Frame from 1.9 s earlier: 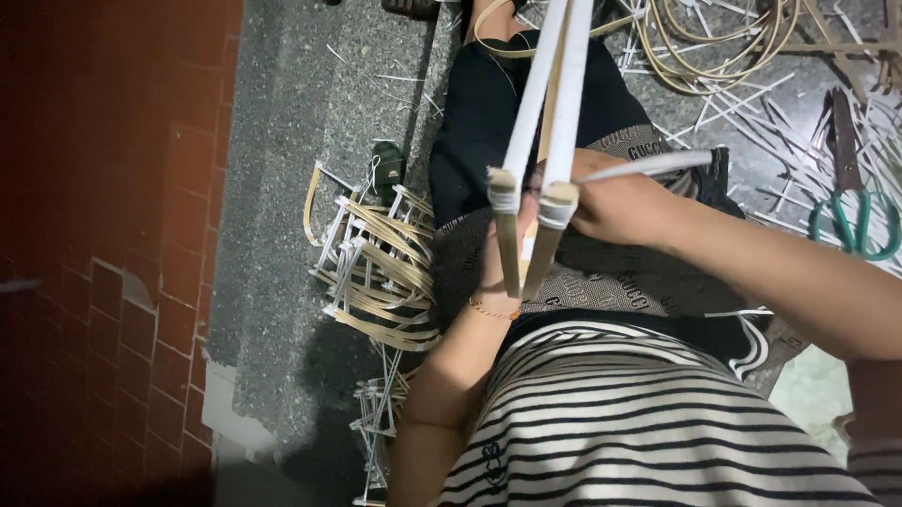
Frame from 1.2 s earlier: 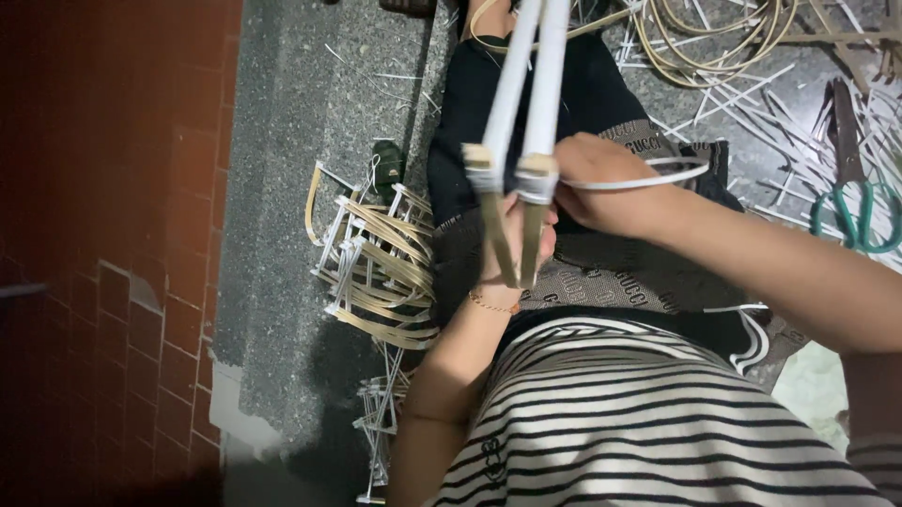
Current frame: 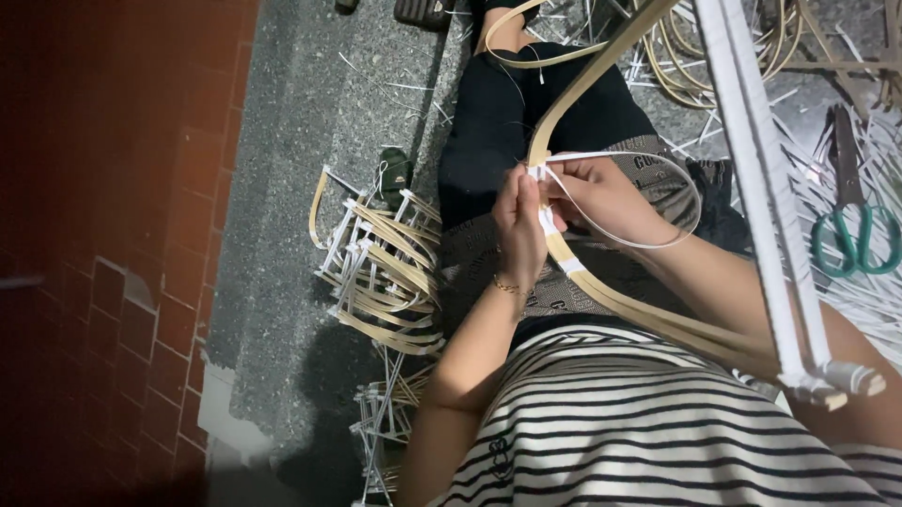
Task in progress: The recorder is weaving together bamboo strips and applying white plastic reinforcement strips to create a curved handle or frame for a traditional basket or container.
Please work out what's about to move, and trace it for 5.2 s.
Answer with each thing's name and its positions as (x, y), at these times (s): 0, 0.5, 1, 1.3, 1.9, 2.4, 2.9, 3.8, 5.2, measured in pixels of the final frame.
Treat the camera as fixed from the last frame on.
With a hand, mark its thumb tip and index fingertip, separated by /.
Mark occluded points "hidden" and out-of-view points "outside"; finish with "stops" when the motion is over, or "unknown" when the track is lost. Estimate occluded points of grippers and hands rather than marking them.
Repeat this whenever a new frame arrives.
double bamboo arch handle with white bindings: (552, 232) (549, 231) (452, 139) (499, 200) (543, 192) (609, 199) (640, 196) (595, 259) (331, 284)
green-handled scissors: (850, 204) (850, 204) (850, 204) (850, 204) (838, 202) (833, 202) (764, 292) (829, 193) hidden
short white plastic strip: (693, 204) (631, 111) (555, 215) (581, 203) (634, 163) (660, 203) (671, 156) hidden hidden
left hand: (522, 176)/(547, 170) (520, 176)/(540, 169) (454, 152)/(472, 140) (491, 152)/(511, 139) (526, 156)/(544, 148) (588, 160)/(601, 143) (602, 144)/(607, 146) (533, 215)/(528, 213) (272, 223)/(293, 216)
right hand: (540, 178)/(531, 189) (546, 190)/(545, 195) (658, 281)/(640, 253) (671, 202)/(666, 161) (764, 183)/(767, 155) (792, 242)/(835, 195) (712, 320)/(738, 271) (726, 206)/(752, 183) (716, 178)/(737, 151)

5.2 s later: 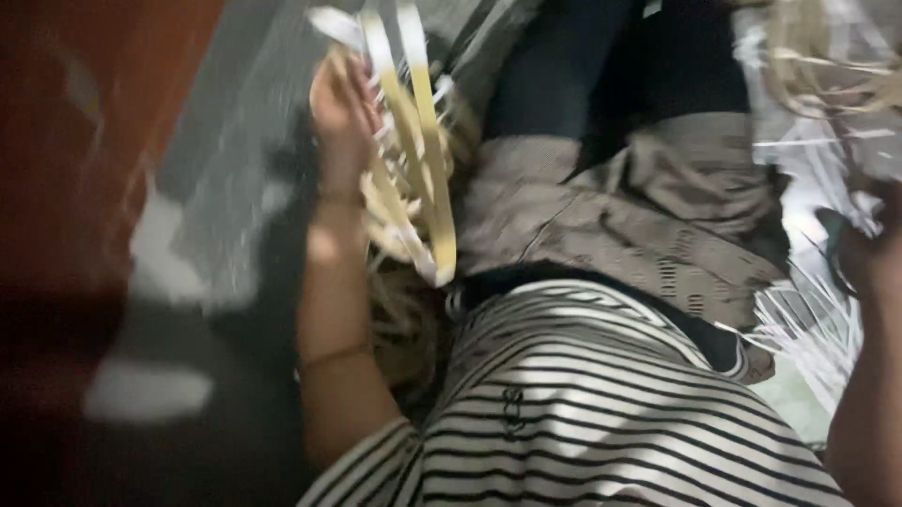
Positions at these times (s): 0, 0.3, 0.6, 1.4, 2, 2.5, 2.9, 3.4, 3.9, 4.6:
double bamboo arch handle with white bindings: (409, 162) (377, 177) (434, 181) stops
green-handled scissors: hidden (819, 280) (886, 302) stops
bamboo arch with white crossbar: outside outside outside outside outside (739, 25) (650, 7) (677, 17) outside outside
bamboo arch with white crossbar: hidden hidden hidden (839, 116) (873, 131) (703, 114) (699, 70) (758, 9) outside outside
bamboo arch with white crossbar: hidden hidden hidden hidden outside (817, 110) (817, 110) (817, 110) (817, 110) (846, 108)
left hand: (342, 69)/(365, 72) (302, 169)/(281, 158) (357, 156)/(342, 139) outside outside (662, 69)/(676, 23) (537, 158)/(546, 140) (546, 161)/(555, 141) (552, 143)/(579, 135) (575, 142)/(590, 130)
right hand: (822, 215)/(860, 195) (835, 274)/(865, 274) (839, 239)/(859, 249) (833, 117)/(836, 108) (863, 140)/(860, 138) (711, 237)/(759, 178) (776, 202)/(780, 183) (768, 200)/(775, 181) (746, 179)/(765, 147) outside/(898, 69)

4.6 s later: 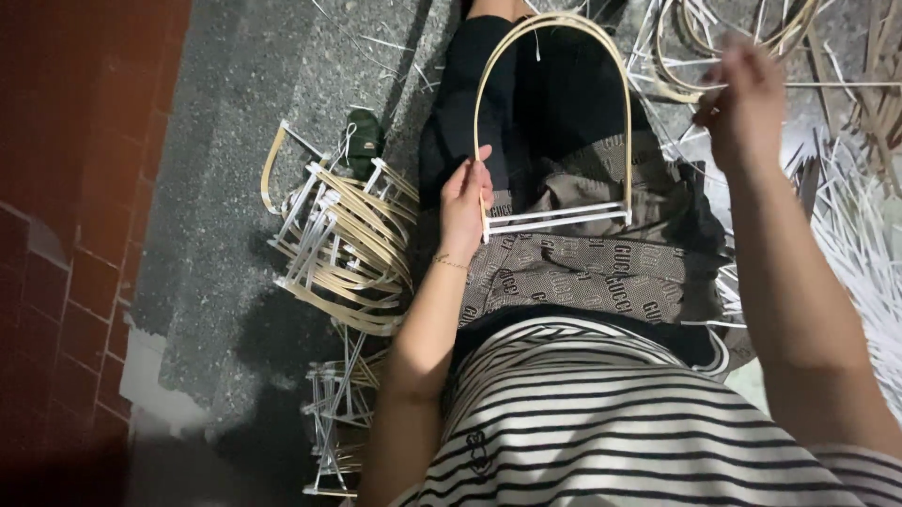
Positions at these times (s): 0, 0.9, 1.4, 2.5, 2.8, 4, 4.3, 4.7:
bamboo arch with white crossbar: (550, 21) (552, 125) (561, 108) (560, 131) (558, 114) (525, 132) (507, 130) (497, 137)
bamboo arch with white crossbar: (557, 16) (560, 123) (567, 105) (565, 129) (564, 111) (525, 122) (507, 122) (497, 129)
bamboo arch with white crossbar: (691, 87) (723, 74) stops
left hand: (476, 165)/(489, 150) (484, 153)/(495, 142) (483, 149)/(493, 136) (483, 145)/(494, 134) (475, 145)/(481, 124) (461, 170)/(448, 146) (462, 165)/(451, 146) (461, 161)/(438, 122)
right hand: (728, 57)/(722, 47) (631, 149)/(634, 122) (632, 147)/(639, 112) (630, 151)/(629, 118) (634, 147)/(633, 132) (584, 155)/(585, 135) (546, 114)/(536, 85) (505, 148)/(538, 137)

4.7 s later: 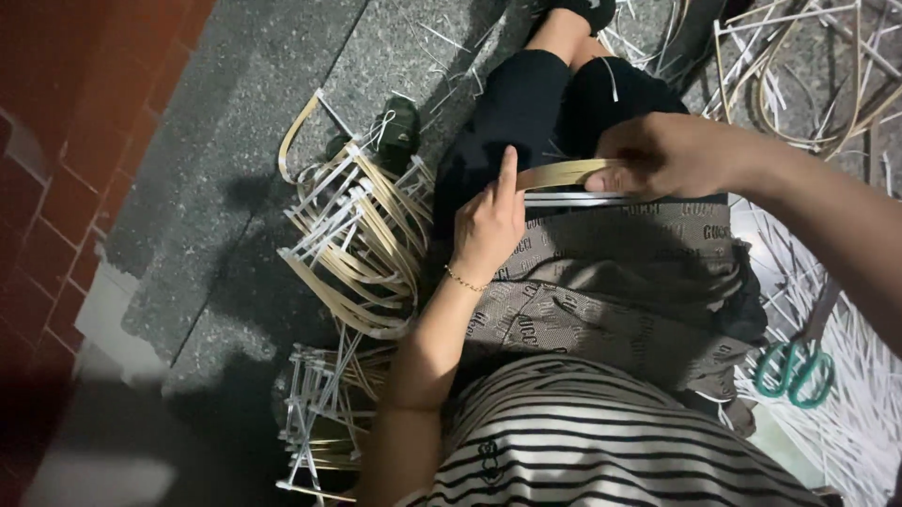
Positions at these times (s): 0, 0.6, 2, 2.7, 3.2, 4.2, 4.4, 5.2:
green-handled scissors: (809, 338) (809, 338) (809, 338) (809, 338) (809, 338) (774, 333) (778, 337) (729, 338)
long white plastic strip: hidden hidden hidden hidden hidden (521, 101) (601, 177) (650, 173)
bamboo arch with white crossbar: (564, 177) (584, 169) (580, 180) (615, 176) (595, 151) stops
bamboo arch with white crossbar: (564, 169) (584, 160) (581, 171) (618, 167) (597, 141) stops
left hand: (521, 193)/(509, 152) (563, 196)/(558, 146) (543, 178)/(557, 169) (579, 187)/(594, 160) (537, 167)/(551, 133) outside outside (698, 234)/(694, 237)
right hand: (583, 193)/(611, 188) (629, 190)/(615, 160) (633, 185)/(618, 141) (756, 174)/(764, 134) (853, 289)/(855, 285) (754, 358)/(804, 343) (741, 367)/(803, 341) (696, 364)/(726, 330)

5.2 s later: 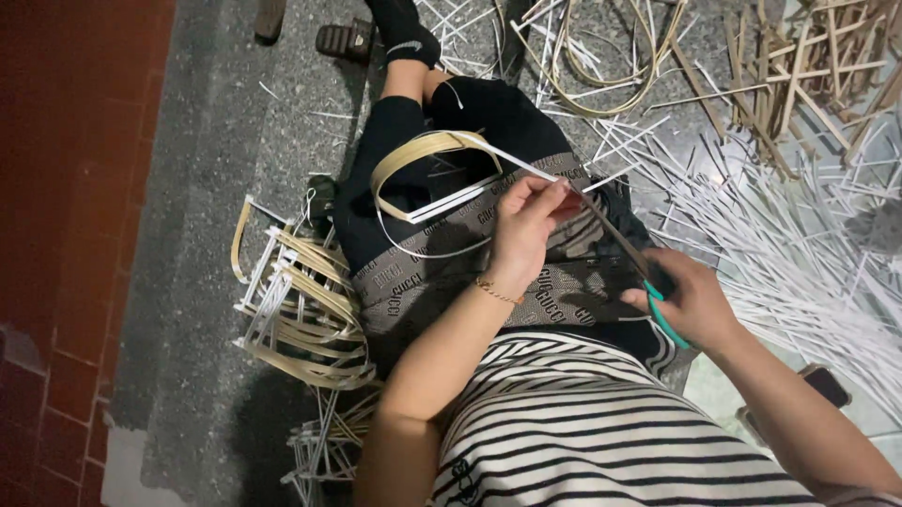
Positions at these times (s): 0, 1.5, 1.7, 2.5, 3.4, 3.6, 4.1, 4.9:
green-handled scissors: (634, 265) (484, 203) stops
long white plastic strip: (493, 152) hidden hidden (485, 152) (403, 124) (402, 143) (372, 166) (355, 180)
bamboo arch with white crossbar: (420, 149) (420, 149) (420, 149) (468, 211) (475, 208) (473, 211) (468, 205) (479, 209)
bamboo arch with white crossbar: (416, 141) (416, 141) (416, 141) (466, 203) (473, 201) (471, 204) (466, 198) (477, 202)
left hand: (558, 186)/(558, 190) (127, 238)/(109, 205) (412, 199)/(393, 167) (440, 231)/(434, 208) (446, 226)/(437, 207) (449, 228)/(434, 206) (445, 217)/(446, 199) (456, 228)/(439, 193)

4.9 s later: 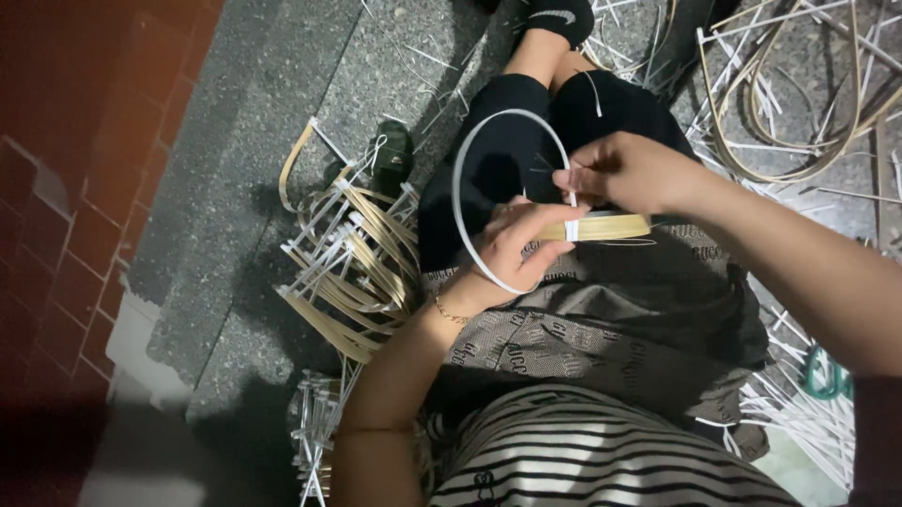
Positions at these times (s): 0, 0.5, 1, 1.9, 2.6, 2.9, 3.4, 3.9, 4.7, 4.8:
long white plastic strip: (465, 148) (619, 151) (676, 203) (576, 140) (583, 155) (585, 140) (690, 247) (617, 71) (609, 261) (610, 306)
bamboo arch with white crossbar: (589, 231) (568, 231) (579, 236) (571, 229) (582, 231) (572, 226) (578, 231) (589, 224) (548, 231) (554, 237)
bamboo arch with white crossbar: (589, 223) (568, 223) (579, 228) (571, 221) (582, 223) (572, 218) (578, 223) (589, 215) (547, 222) (553, 230)
left hand: (568, 248)/(567, 206) (556, 239)/(563, 214) (563, 246)/(566, 219) (561, 234)/(569, 217) (558, 241)/(565, 214) (556, 233)/(563, 208) (565, 242)/(565, 217) (561, 232)/(571, 204) (561, 236)/(564, 213) (559, 242)/(557, 221)
right hand: (569, 166)/(575, 182) (621, 244)/(632, 237) (575, 180)/(594, 184) (584, 266)/(569, 266) (589, 125)/(594, 128) (657, 141)/(661, 136) (582, 212)/(584, 206) (608, 75)/(603, 87) (585, 240)/(588, 236) (550, 200)/(553, 196)

